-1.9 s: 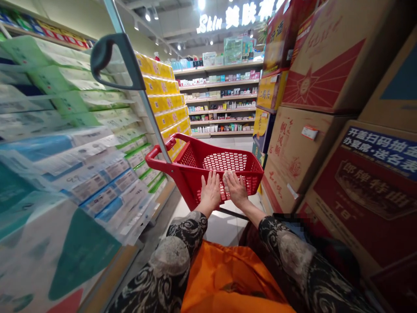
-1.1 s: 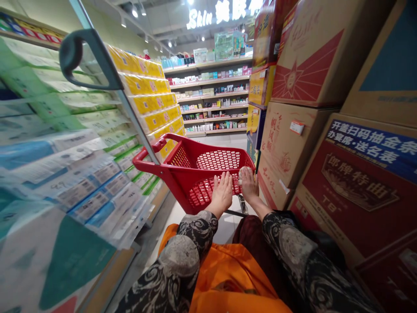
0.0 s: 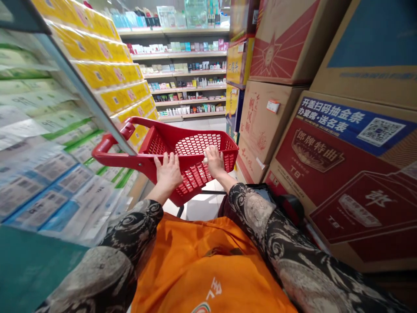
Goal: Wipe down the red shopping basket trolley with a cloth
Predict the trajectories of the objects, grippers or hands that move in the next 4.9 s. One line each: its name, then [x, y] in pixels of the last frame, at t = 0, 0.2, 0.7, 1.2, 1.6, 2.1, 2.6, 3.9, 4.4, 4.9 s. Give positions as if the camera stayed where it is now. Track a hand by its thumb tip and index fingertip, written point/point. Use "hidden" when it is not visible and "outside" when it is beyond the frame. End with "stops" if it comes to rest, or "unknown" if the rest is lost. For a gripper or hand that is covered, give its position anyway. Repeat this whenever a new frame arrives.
red shopping basket trolley: [188, 158] [193, 156] [198, 158] [195, 161] [191, 163] [196, 162] [197, 158] [191, 150] [188, 152] [195, 155]
small white cloth: [207, 158] [203, 158] [196, 156] [142, 103] [137, 110] [141, 126] [154, 152] [188, 153] [200, 151] [211, 152]
left hand: [181, 173]/[177, 155] [189, 171]/[186, 154] [158, 171]/[155, 150] [162, 169]/[159, 150] [148, 155]/[130, 127] [145, 161]/[128, 136] [143, 167]/[137, 147] [176, 164]/[171, 145] [189, 161]/[184, 145] [193, 153]/[181, 140]
right hand: [210, 159]/[205, 150] [206, 158]/[202, 150] [198, 156]/[193, 148] [149, 119]/[129, 98] [146, 125]/[121, 114] [151, 139]/[130, 130] [156, 151]/[139, 143] [191, 159]/[184, 144] [203, 155]/[194, 143] [212, 154]/[206, 142]

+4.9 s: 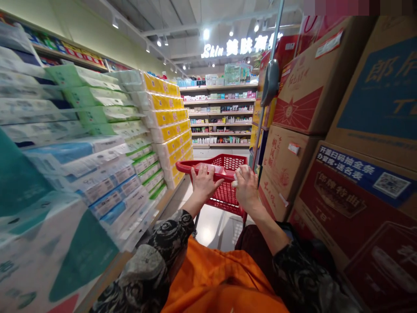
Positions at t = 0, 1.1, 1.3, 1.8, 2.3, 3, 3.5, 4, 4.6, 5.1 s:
small white cloth: [236, 180] [227, 175] [231, 174] [241, 166] [233, 163] [226, 164] [213, 164] [230, 169] [217, 171] [238, 169]
left hand: [222, 178]/[214, 168] [203, 185]/[204, 169] [199, 186]/[200, 169] [201, 186]/[199, 168] [202, 187]/[199, 169] [202, 186]/[197, 168] [205, 177]/[202, 161] [227, 171]/[227, 162] [217, 174]/[217, 164] [237, 176]/[238, 165]
right hand: [237, 182]/[233, 171] [230, 175]/[225, 164] [233, 174]/[229, 163] [239, 171]/[236, 167] [232, 172]/[228, 164] [225, 175]/[221, 165] [209, 173]/[207, 159] [232, 178]/[233, 158] [243, 175]/[241, 163] [245, 175]/[243, 163]

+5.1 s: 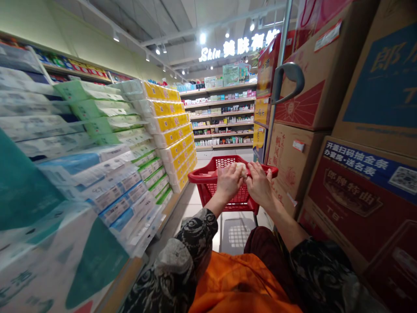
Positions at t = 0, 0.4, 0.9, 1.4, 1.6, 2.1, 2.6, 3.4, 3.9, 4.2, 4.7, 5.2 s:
red shopping basket trolley: [231, 184] [233, 183] [229, 183] [227, 184] [228, 186] [230, 184] [229, 183] [229, 184] [225, 185] [221, 183] [218, 184] [216, 183]
small white cloth: [242, 170] [237, 174] [222, 171] [221, 172] [237, 172] [230, 173] [214, 173] [223, 179] [222, 182] [237, 182] [235, 177] [234, 177]
left hand: [241, 177]/[241, 166] [237, 177]/[237, 167] [223, 176]/[224, 166] [225, 176]/[225, 166] [236, 177]/[236, 167] [230, 176]/[231, 167] [214, 175]/[215, 165] [223, 183]/[223, 172] [220, 183]/[222, 175] [235, 184]/[237, 176] [233, 179]/[234, 171] [232, 178]/[233, 171]
right hand: [249, 176]/[246, 164] [251, 178]/[249, 166] [255, 177]/[254, 166] [250, 177]/[248, 166] [247, 178]/[244, 167] [243, 179]/[241, 167] [252, 177]/[252, 167] [246, 173]/[245, 165] [244, 180]/[240, 171] [248, 180]/[245, 171] [246, 183]/[244, 173] [254, 182]/[253, 170]

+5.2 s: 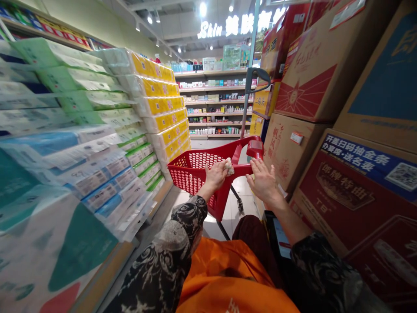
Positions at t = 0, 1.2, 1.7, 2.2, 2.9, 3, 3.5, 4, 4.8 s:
small white cloth: [229, 167] [183, 181] [199, 179] [207, 177] [224, 173] [223, 172] [224, 167] [225, 163] [246, 159]
left hand: [226, 168]/[228, 161] [181, 184]/[184, 176] [195, 183]/[199, 174] [205, 180]/[210, 171] [218, 176]/[224, 166] [219, 176]/[224, 166] [202, 187]/[200, 169] [197, 192]/[194, 176] [195, 193]/[193, 178]
right hand: [249, 173]/[249, 161] [226, 182]/[224, 171] [220, 182]/[218, 172] [227, 180]/[226, 168] [231, 179]/[228, 168] [231, 179]/[229, 167] [198, 182]/[198, 171] [229, 166]/[225, 161] [244, 163]/[243, 156]

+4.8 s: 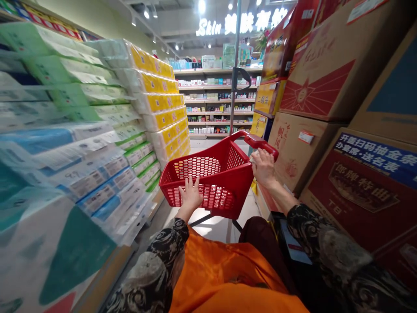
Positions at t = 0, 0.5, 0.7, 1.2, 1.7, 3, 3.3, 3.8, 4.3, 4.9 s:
small white cloth: [254, 158] [238, 162] [241, 161] [217, 169] [176, 176] [187, 183] [192, 188] [203, 196] [218, 199] [224, 193]
left hand: [200, 194]/[197, 178] [194, 191]/[192, 176] [191, 193]/[188, 178] [176, 194]/[171, 180] [170, 206]/[166, 190] [183, 206]/[182, 189] [185, 207]/[183, 191] [195, 208]/[196, 192] [210, 203]/[211, 187] [215, 202]/[215, 186]
right hand: [252, 162]/[250, 155] [241, 165]/[237, 159] [242, 165]/[239, 157] [220, 174]/[215, 166] [181, 182]/[170, 179] [190, 191]/[182, 186] [196, 196]/[187, 191] [206, 202]/[199, 199] [221, 204]/[212, 200] [228, 198]/[220, 194]

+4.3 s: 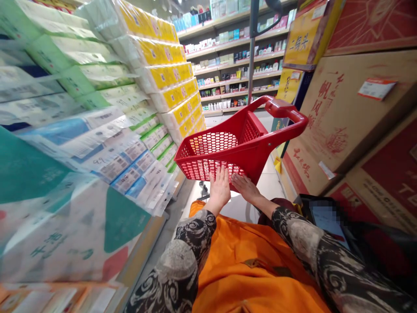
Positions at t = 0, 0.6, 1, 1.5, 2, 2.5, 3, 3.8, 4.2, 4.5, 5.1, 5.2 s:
red shopping basket trolley: [228, 151] [227, 154] [225, 155] [225, 152] [225, 151] [226, 153] [226, 151] [227, 150] [227, 150] [227, 150] [219, 150] [221, 151]
small white cloth: [235, 180] [241, 174] [256, 156] [271, 137] [244, 150] [231, 156] [220, 175] [189, 160] [191, 173] [187, 169] [245, 135] [248, 134]
left hand: [226, 185]/[226, 169] [231, 184]/[230, 167] [236, 182]/[235, 164] [237, 180]/[236, 162] [232, 175]/[231, 160] [223, 177]/[221, 162] [209, 182]/[207, 167] [189, 182]/[188, 168] [185, 187]/[183, 173] [180, 185]/[175, 170] [192, 166]/[190, 154] [193, 168]/[191, 155]
right hand: [239, 185]/[229, 181] [246, 180]/[237, 175] [262, 165]/[251, 159] [277, 146]/[267, 134] [250, 160]/[240, 151] [236, 167]/[226, 159] [223, 180]/[216, 175] [196, 169]/[186, 165] [192, 179]/[186, 177] [187, 176]/[182, 174] [251, 143]/[241, 134] [254, 141]/[245, 132]

